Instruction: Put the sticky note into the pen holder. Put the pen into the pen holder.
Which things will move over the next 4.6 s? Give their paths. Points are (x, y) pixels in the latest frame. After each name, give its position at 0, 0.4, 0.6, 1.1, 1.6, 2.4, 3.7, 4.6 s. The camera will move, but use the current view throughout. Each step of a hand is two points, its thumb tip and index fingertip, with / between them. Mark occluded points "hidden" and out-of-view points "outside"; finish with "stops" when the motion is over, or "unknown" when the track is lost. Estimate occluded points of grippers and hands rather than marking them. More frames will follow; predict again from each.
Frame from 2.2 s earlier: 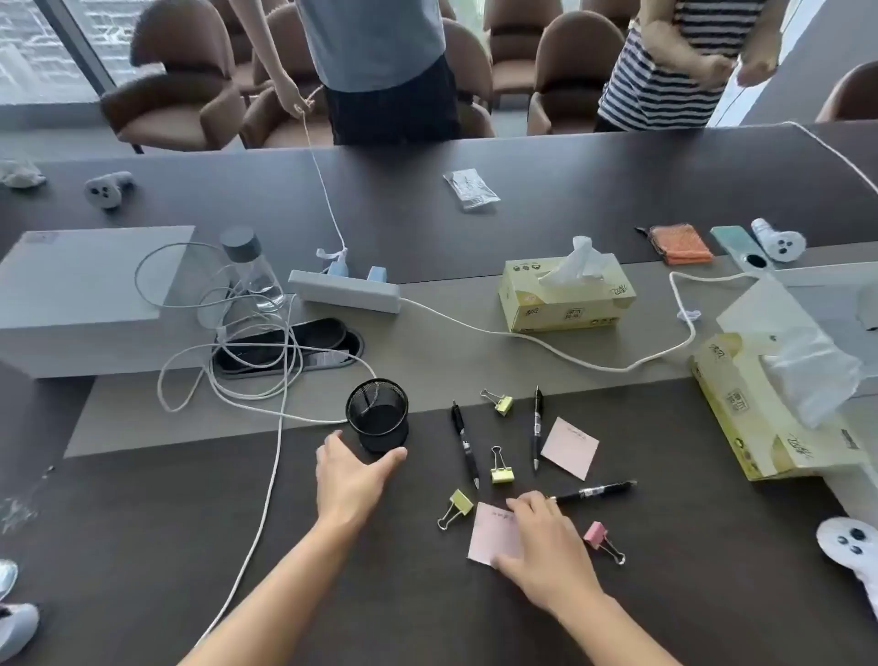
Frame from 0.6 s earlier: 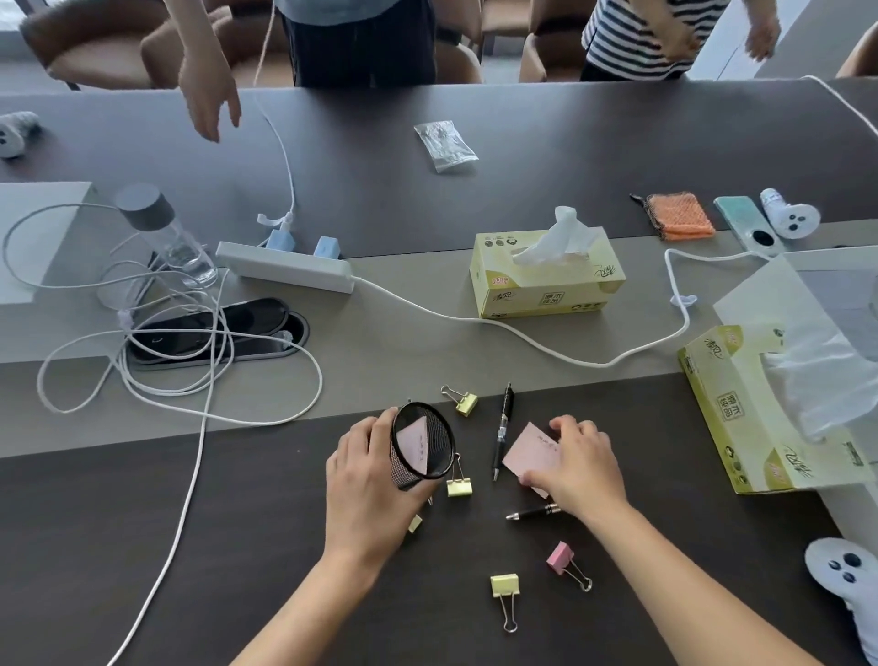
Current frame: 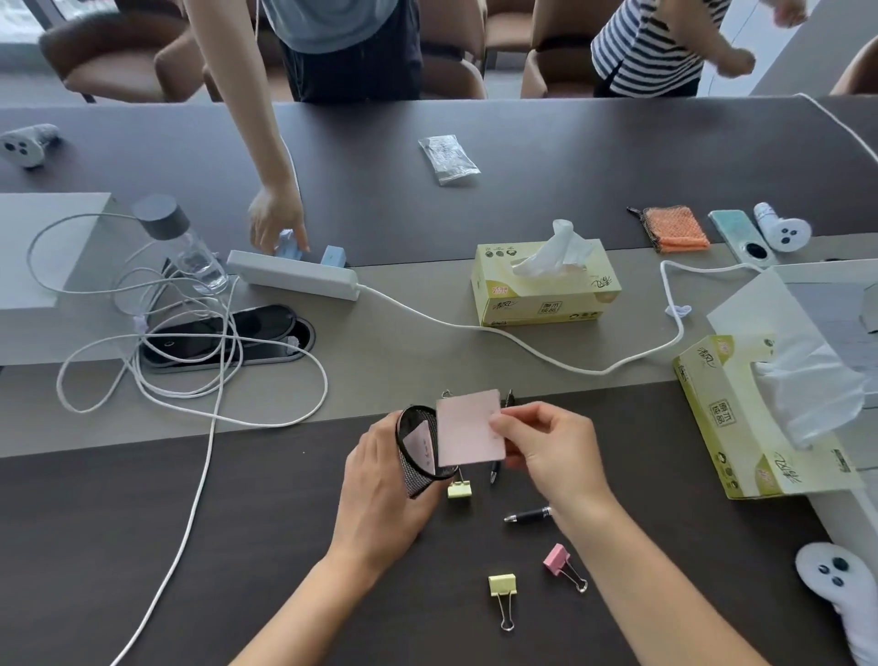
black mesh pen holder: (420, 448) (409, 458) (390, 462) (407, 475) (409, 477) (405, 468) (385, 463) (391, 475)
pink sticky note: (469, 427) (401, 459) (383, 462) (399, 473) (401, 477) (399, 467) (378, 464) (382, 475)
black pen: (538, 515) (538, 515) (549, 513) (507, 461) (433, 462) (430, 440) (396, 434) (409, 446)
black pen: (497, 464) (497, 464) (497, 464) (497, 464) (497, 464) (486, 441) (403, 438) (417, 457)
black pen: (409, 426) (409, 426) (409, 426) (409, 426) (409, 426) (409, 426) (476, 435) (426, 465)
left hand: (450, 475)/(407, 412) (422, 495)/(391, 425) (407, 494)/(371, 428) (422, 511)/(385, 438) (419, 512)/(384, 443) (426, 498)/(380, 436) (402, 496)/(358, 432) (405, 514)/(362, 445)
right hand: (493, 421)/(495, 423) (473, 439)/(466, 450) (571, 512)/(560, 481) (541, 460)/(537, 454) (454, 434)/(451, 438) (503, 435)/(503, 435) (484, 431)/(489, 431) (441, 491)/(470, 476)

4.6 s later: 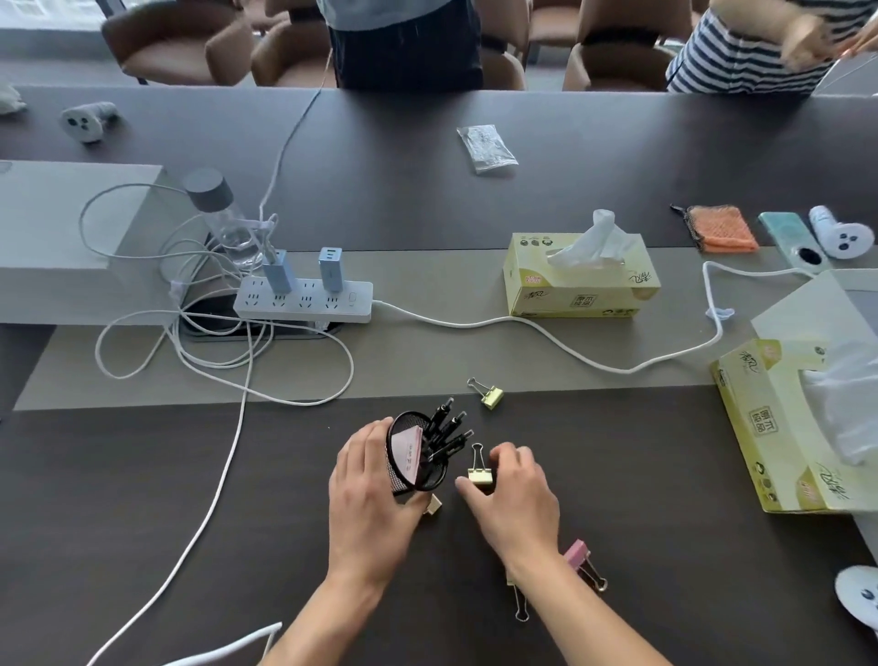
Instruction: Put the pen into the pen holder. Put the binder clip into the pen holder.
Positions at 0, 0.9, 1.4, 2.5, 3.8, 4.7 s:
black mesh pen holder: (416, 453) (438, 462) (379, 448) (461, 484) (455, 482) (447, 482)
pink sticky note: (406, 453) (431, 465) (374, 455) (455, 484) (450, 485) (442, 485)
yellow binder clip: (480, 474) (425, 448) (366, 439) (447, 469) (441, 467) (433, 467)
yellow binder clip: (490, 395) (484, 391) (460, 447) hidden hidden hidden
yellow binder clip: (434, 504) (434, 504) (434, 504) (511, 489) hidden hidden
yellow binder clip: (516, 588) (516, 588) (516, 588) (516, 588) (516, 588) (537, 557)
pink binder clip: (579, 556) (579, 556) (579, 556) (579, 556) (542, 566) (481, 557)
left hand: (427, 494)/(388, 422) (444, 500)/(415, 427) (393, 479)/(351, 422) (464, 518)/(439, 452) (467, 514)/(433, 446) (461, 512)/(424, 447)
right hand: (462, 476)/(492, 464) (485, 399)/(487, 393) (446, 453)/(455, 439) (499, 495)/(500, 488) (529, 580)/(545, 576) (525, 565)/(521, 542)

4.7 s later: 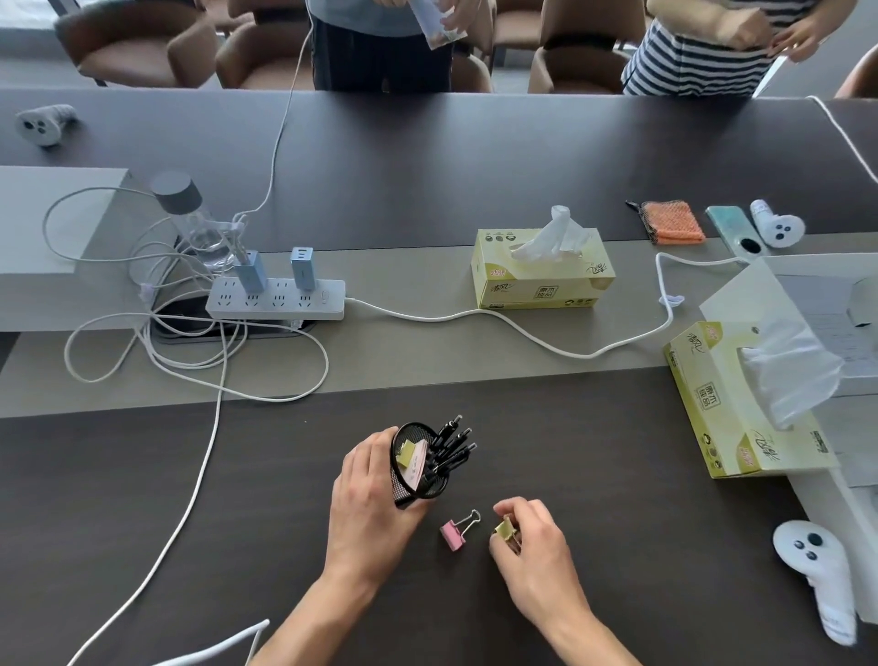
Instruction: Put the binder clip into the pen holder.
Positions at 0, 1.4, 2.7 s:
black mesh pen holder: (418, 464) (408, 469) (442, 470)
pink sticky note: (414, 467) (404, 470) (441, 473)
yellow binder clip: (406, 452) (395, 456) (431, 461)
pink binder clip: (454, 534) (497, 496) hidden
left hand: (433, 491)/(396, 432) (420, 497)/(388, 436) (451, 503)/(425, 439)
right hand: (495, 539)/(491, 518) (496, 502)/(490, 506) (492, 428)/(470, 446)

